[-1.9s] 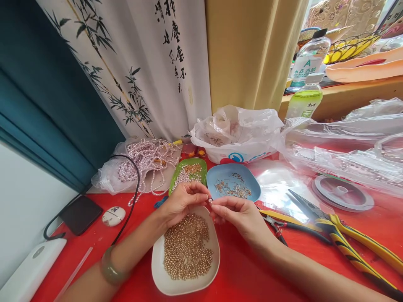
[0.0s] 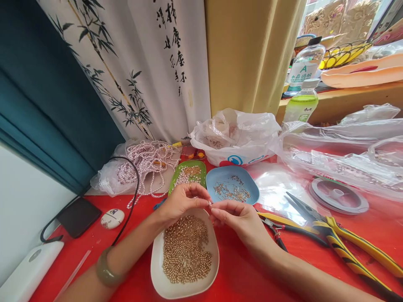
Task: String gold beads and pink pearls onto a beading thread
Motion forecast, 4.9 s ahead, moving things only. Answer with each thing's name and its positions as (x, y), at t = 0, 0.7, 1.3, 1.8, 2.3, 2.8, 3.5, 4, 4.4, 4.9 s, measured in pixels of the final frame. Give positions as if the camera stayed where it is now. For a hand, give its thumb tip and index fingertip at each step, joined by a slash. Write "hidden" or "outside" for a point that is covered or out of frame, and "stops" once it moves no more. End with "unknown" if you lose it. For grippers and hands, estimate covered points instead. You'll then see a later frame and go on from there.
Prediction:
thin beading thread: (211, 206) (208, 214) (207, 216) (206, 218) (207, 213) (211, 198) (215, 197) (214, 200) (214, 202) (213, 203)
pink pearl: (210, 203) (208, 209) (207, 211) (206, 213) (207, 207) (210, 192) (216, 192) (216, 194) (216, 196) (213, 200)
left hand: (210, 204)/(208, 198) (189, 173)/(194, 172) (197, 171)/(201, 169) (199, 176)/(201, 174) (196, 175)/(197, 175) (212, 192)/(211, 186) (211, 191)/(211, 186) (212, 192)/(210, 192) (213, 195)/(212, 194) (212, 196)/(211, 195)
right hand: (211, 210)/(210, 213) (208, 218)/(208, 211) (209, 218)/(206, 209) (208, 221)/(205, 211) (211, 214)/(209, 203) (215, 202)/(217, 191) (215, 202)/(220, 195) (214, 204)/(219, 197) stops

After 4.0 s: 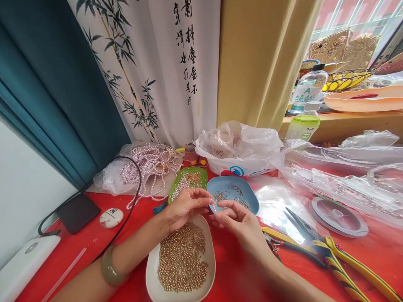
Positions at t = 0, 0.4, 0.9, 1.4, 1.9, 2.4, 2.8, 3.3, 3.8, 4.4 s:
thin beading thread: (215, 209) (214, 210) (213, 212) stops
pink pearl: (217, 203) (216, 204) (213, 208) (211, 210) (213, 212) hidden hidden hidden hidden hidden
left hand: (213, 201)/(211, 200) (214, 203)/(212, 203) (213, 205)/(212, 203) (211, 207)/(213, 204) (213, 208)/(216, 208) (215, 210)/(217, 211) (194, 177)/(197, 176) (198, 178)/(201, 178) (198, 173)/(199, 173) (211, 208)/(208, 206)
right hand: (215, 212)/(219, 206) (216, 213)/(218, 206) (216, 213)/(216, 205) (215, 217)/(216, 202) (215, 216)/(216, 199) (212, 218)/(211, 223) (213, 214)/(215, 223) stops

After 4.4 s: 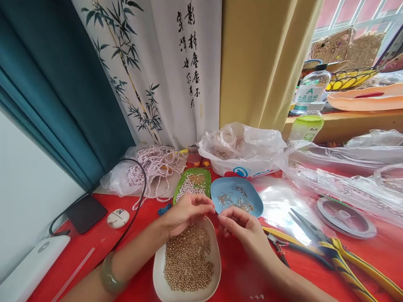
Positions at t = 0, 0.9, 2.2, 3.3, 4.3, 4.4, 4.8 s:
thin beading thread: (217, 215) (219, 218) (214, 222) (212, 226) (219, 220) stops
left hand: (216, 209)/(213, 208) (218, 212)/(217, 210) (214, 210)/(212, 210) (198, 181)/(199, 181) (212, 205)/(210, 201) (213, 206)/(211, 202) (213, 208)/(210, 203)
right hand: (218, 217)/(221, 226) (219, 223)/(223, 231) (215, 224)/(215, 228) (211, 229)/(212, 236) (224, 224)/(225, 232) stops

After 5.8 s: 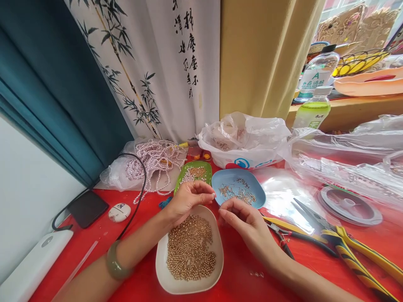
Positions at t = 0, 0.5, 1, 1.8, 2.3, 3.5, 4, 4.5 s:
pink pearl: (215, 195) (217, 199) (218, 200) (218, 201) (218, 201) (218, 206) stops
left hand: (216, 197)/(212, 192) (217, 200)/(216, 195) (219, 202)/(216, 198) (219, 202)/(215, 197) (219, 202)/(216, 198) (216, 202)/(218, 186) (198, 172)/(202, 171) (205, 171)/(205, 171)
right hand: (221, 211)/(222, 220) (218, 217)/(220, 224) (223, 209)/(223, 219) (226, 218)/(228, 226) (227, 218)/(230, 227) (220, 208)/(221, 219) (217, 210)/(217, 219) (217, 211)/(216, 220)

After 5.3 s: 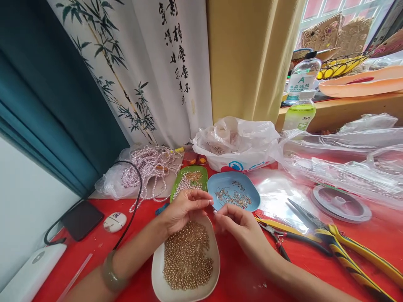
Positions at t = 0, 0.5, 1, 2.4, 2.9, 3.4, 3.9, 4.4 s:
left hand: (212, 203)/(210, 199) (213, 206)/(211, 202) (193, 189)/(195, 188) (199, 174)/(201, 176) (196, 170)/(198, 170) (198, 183)/(195, 182) (211, 207)/(210, 208) (212, 206)/(212, 209)

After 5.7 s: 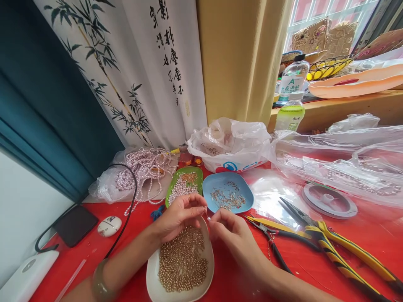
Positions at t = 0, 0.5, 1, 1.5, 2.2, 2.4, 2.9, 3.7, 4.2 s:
thin beading thread: (209, 221) (208, 220) (207, 218) (208, 220) (203, 226) (201, 234) (199, 240) (207, 219) (206, 222)
pink pearl: (208, 218) (208, 217) (207, 214) (208, 217) (203, 224) (200, 232) (198, 238) (207, 217) (206, 219)
left hand: (207, 210)/(206, 207) (208, 213)/(206, 209) (186, 183)/(185, 182) (210, 218)/(212, 213) (184, 189)/(185, 190) (194, 189)/(197, 189) (210, 197)/(217, 199) (199, 223)/(203, 227) (198, 237)/(201, 243)
right hand: (214, 228)/(212, 233) (211, 224)/(211, 232) (209, 217)/(208, 226) (208, 218)/(206, 225) (204, 225)/(203, 235) (200, 234)/(200, 245) (201, 240)/(199, 250) (208, 220)/(207, 230) (206, 222)/(207, 232)

